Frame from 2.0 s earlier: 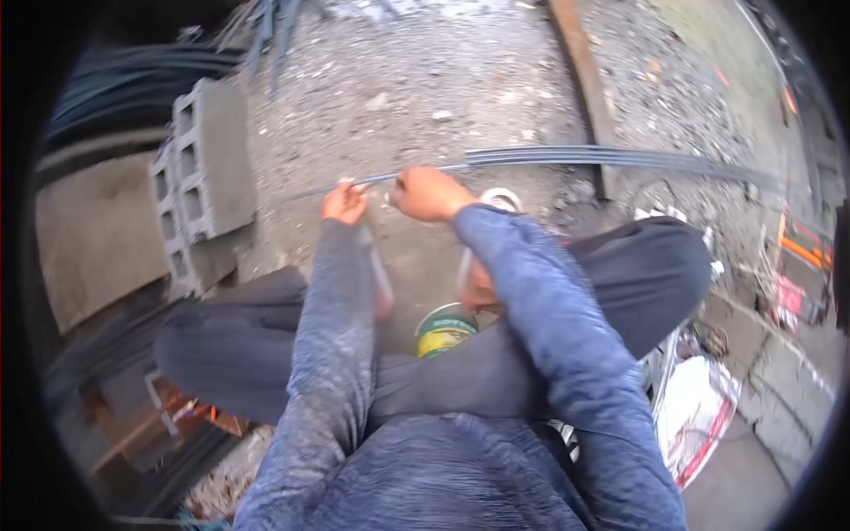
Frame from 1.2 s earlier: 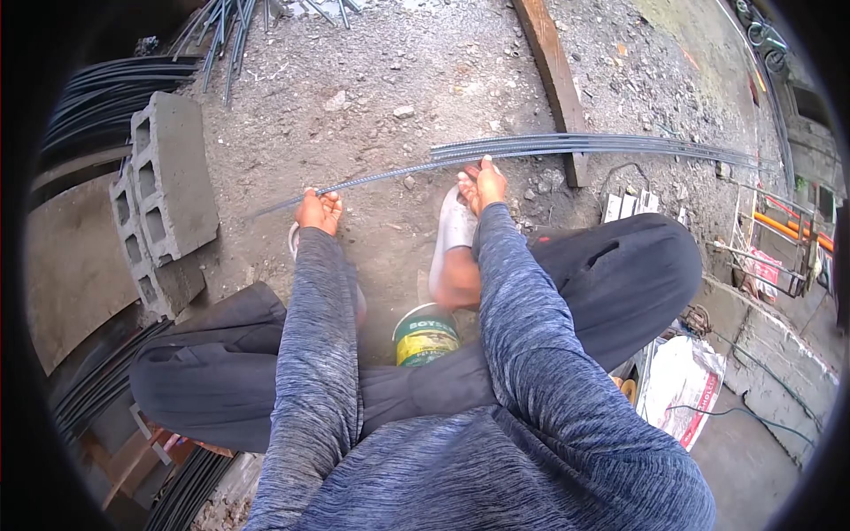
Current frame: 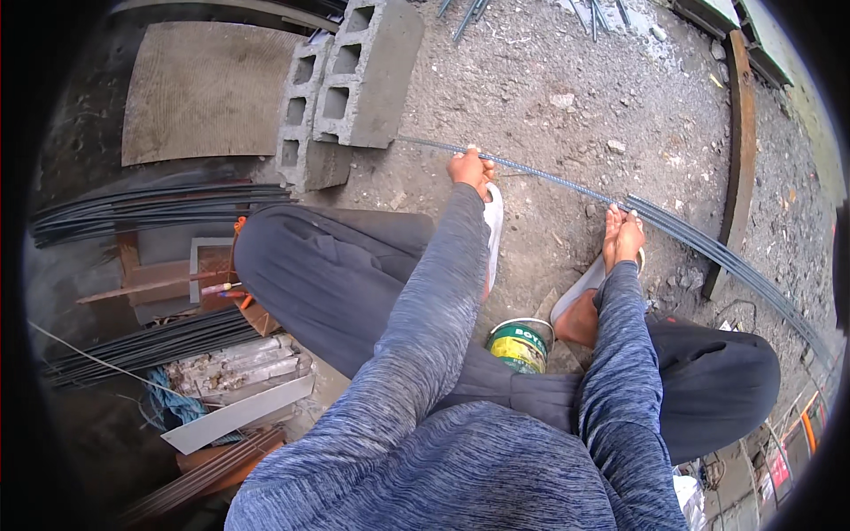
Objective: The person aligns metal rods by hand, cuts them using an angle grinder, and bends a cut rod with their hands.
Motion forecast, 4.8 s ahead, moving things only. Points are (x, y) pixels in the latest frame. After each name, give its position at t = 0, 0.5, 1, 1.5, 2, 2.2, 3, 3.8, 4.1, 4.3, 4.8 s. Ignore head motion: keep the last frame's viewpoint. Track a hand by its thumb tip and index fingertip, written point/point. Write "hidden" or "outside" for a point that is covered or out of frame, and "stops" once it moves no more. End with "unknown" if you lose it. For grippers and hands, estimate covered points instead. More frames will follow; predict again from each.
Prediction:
long ribbed steel rod: (635, 216) (633, 212) (632, 212) (622, 208) (622, 205) (624, 207) (653, 223) (691, 246) (691, 250) (678, 240) (674, 237)
left hand: (469, 144)/(473, 151) (462, 143)/(467, 149) (461, 142)/(465, 146) (453, 141)/(457, 146) (448, 138)/(454, 143) (449, 138)/(454, 144) (453, 143)/(449, 149) (615, 206)/(609, 199) (618, 212)/(608, 205) (619, 207)/(603, 199) (623, 207)/(613, 205)
right hand: (632, 210)/(623, 210) (614, 202)/(616, 203) (613, 200)/(613, 199) (605, 196)/(604, 195) (602, 194)/(601, 194) (603, 193)/(601, 195) (641, 220)/(639, 228) (661, 216)/(663, 224) (660, 223)/(662, 232) (657, 224)/(658, 228) (661, 229)/(663, 231)

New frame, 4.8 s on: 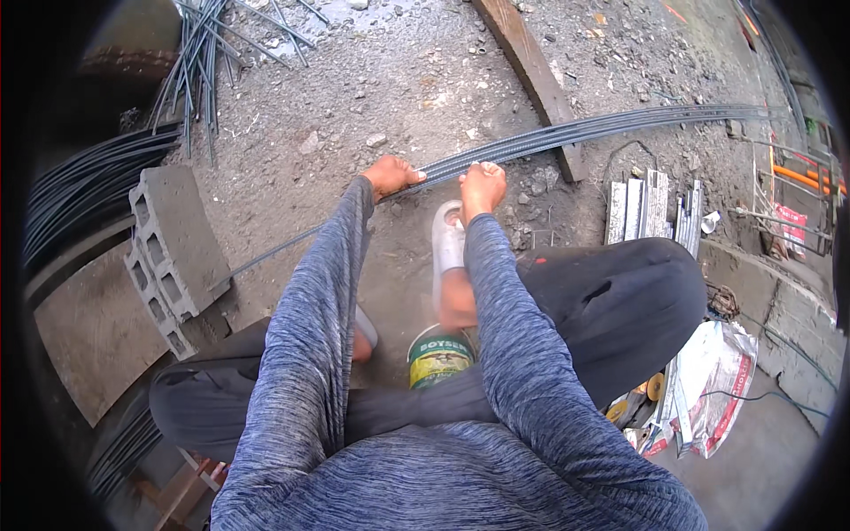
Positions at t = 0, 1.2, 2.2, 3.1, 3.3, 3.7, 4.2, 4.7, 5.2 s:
long ribbed steel rod: (584, 133) (587, 132) (481, 148) (437, 168) (422, 170) (403, 181) (390, 187) (385, 195) (369, 204)
left hand: (423, 180)/(413, 185) (429, 175)/(416, 175) (271, 239)/(261, 242) (327, 214)/(326, 214) (313, 220)/(311, 220) (297, 228)/(295, 230) (291, 232)/(287, 235) (289, 231)/(286, 236) (284, 232)/(282, 240)
right hand: (473, 166)/(478, 165) (482, 146)/(474, 157) (405, 162)/(414, 154) (408, 179)/(421, 177) (390, 184)/(408, 183) (368, 194)/(386, 191) (360, 197)/(378, 195) (356, 201)/(370, 198) (348, 204)/(364, 201)

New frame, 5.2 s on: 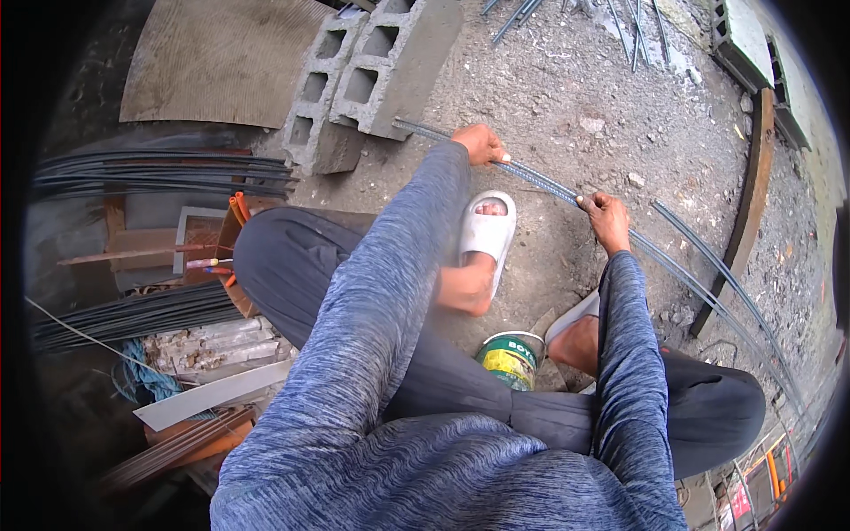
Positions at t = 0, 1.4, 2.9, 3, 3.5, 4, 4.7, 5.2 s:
long ribbed steel rod: (737, 285) (737, 285) (742, 301) (734, 284) (692, 255) (644, 230) (636, 226) (625, 219)
left hand: (509, 160)/(495, 161) (498, 160)/(482, 161) (665, 198)/(663, 181) (663, 203)/(663, 183) (579, 182)/(570, 177) (573, 194)/(565, 188) (552, 180)/(545, 175) (531, 169)/(522, 166)
right hand: (578, 199)/(586, 208) (575, 217)/(586, 213) (681, 231)/(675, 231) (660, 207)/(650, 207) (555, 215)/(554, 209) (640, 228)/(644, 240) (620, 216)/(629, 228) (602, 205)/(611, 216)

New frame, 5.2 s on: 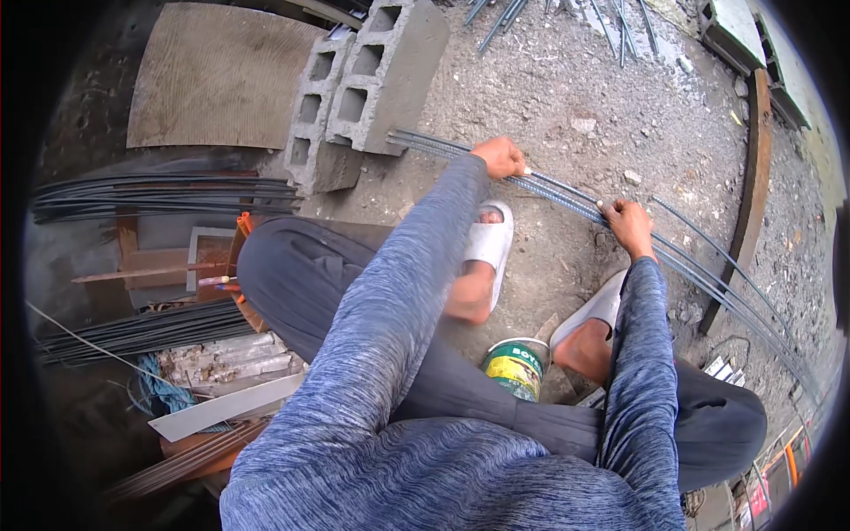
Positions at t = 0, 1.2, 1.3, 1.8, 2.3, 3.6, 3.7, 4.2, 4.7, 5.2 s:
long ribbed steel rod: (622, 234) (622, 234) (643, 247) (633, 245) (633, 245) (633, 245) (633, 245) (633, 245) (625, 235) (625, 234)
long ribbed steel rod: (622, 230) (622, 230) (646, 245) (643, 244) (643, 244) (643, 244) (643, 244) (643, 244) (626, 229) (626, 229)
long ribbed steel rod: (624, 218) (654, 241) (655, 245) (640, 238) (640, 238) (640, 238) (640, 238) (640, 238) (628, 224) (628, 224)
long ribbed steel rod: (744, 275) (744, 275) (744, 275) (749, 283) (739, 276) (682, 245) (683, 246) (640, 225) (628, 219) (629, 219)
left hand: (525, 175)/(517, 172) (523, 178)/(498, 172) (522, 178)/(495, 173) (523, 178)/(494, 175) (521, 171)/(499, 165) (548, 171)/(536, 168) (545, 170)/(533, 167) (546, 178)/(529, 174) (531, 172)/(517, 170) (512, 163)/(496, 160)
right hand: (600, 205)/(610, 216) (633, 257)/(649, 239) (632, 255)/(647, 240) (699, 224)/(690, 234) (710, 237)/(703, 234) (656, 228)/(661, 234) (653, 227)/(657, 235) (644, 227)/(652, 238) (648, 230)/(659, 246) (633, 221)/(644, 235)

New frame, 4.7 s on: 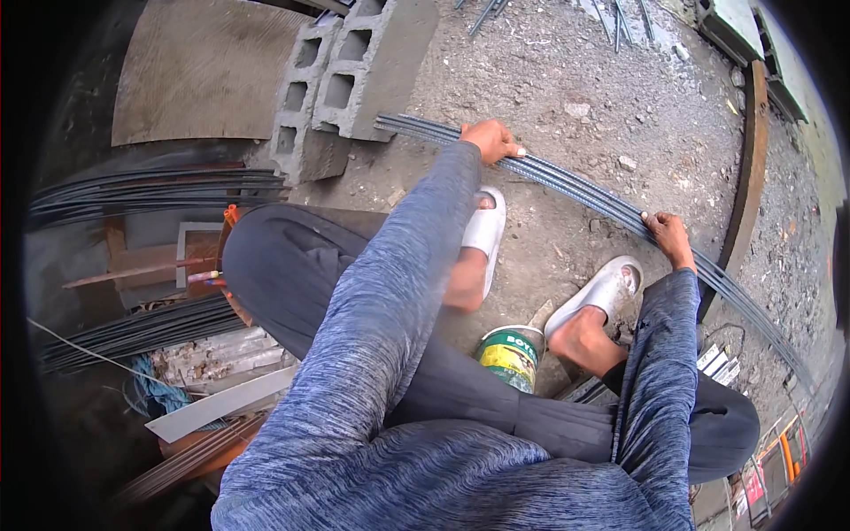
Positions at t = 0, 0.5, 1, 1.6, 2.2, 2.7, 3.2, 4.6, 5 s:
long ribbed steel rod: (618, 220) (617, 220) (613, 224) (654, 246) (644, 240) (688, 290) hidden hidden hidden
long ribbed steel rod: (619, 215) (619, 215) (621, 220) (664, 247) (651, 238) (691, 286) hidden hidden hidden
long ribbed steel rod: (620, 210) (620, 209) (618, 215) (661, 240) (651, 232) (694, 283) hidden hidden hidden
long ribbed steel rod: (622, 204) (622, 205) (630, 212) (677, 244) (659, 231) (697, 279) hidden hidden hidden
left hand: (522, 156)/(507, 155) (502, 148)/(486, 145) (497, 147)/(472, 148) (502, 146)/(477, 148) (501, 141)/(473, 138) unknown
right hand: (641, 216)/(653, 232) (627, 207)/(638, 221) (610, 204)/(622, 223) (644, 252)/(665, 232) (641, 249)/(659, 234) (826, 229)/(774, 146) unknown

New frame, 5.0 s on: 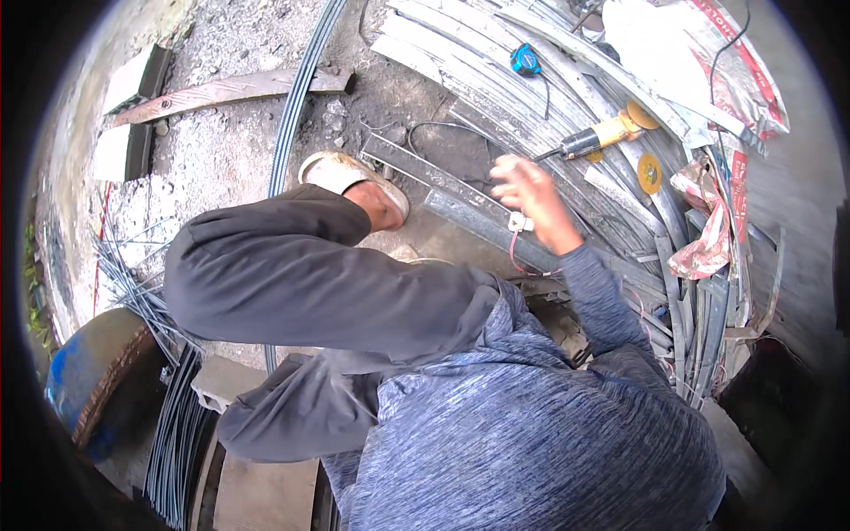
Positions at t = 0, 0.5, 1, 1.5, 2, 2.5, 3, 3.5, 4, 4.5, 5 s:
left hand: (383, 210)/(377, 211) (330, 273)/(326, 274) (249, 425)/(257, 425) (170, 372)/(175, 371) (201, 344)/(203, 342) (202, 341)/(206, 340) (201, 339)/(206, 341) (199, 348)/(203, 345) (194, 358)/(197, 355) (195, 368)/(201, 373) (194, 368)/(199, 370)
right hand: (512, 164)/(499, 164) (438, 177)/(424, 183) (440, 236)/(437, 253) (433, 236)/(419, 250) (444, 202)/(442, 208) (444, 202)/(443, 214) (454, 185)/(447, 199) (457, 125)/(431, 114) (459, 238)/(440, 197) (630, 158)/(589, 151) (612, 137)/(603, 146)

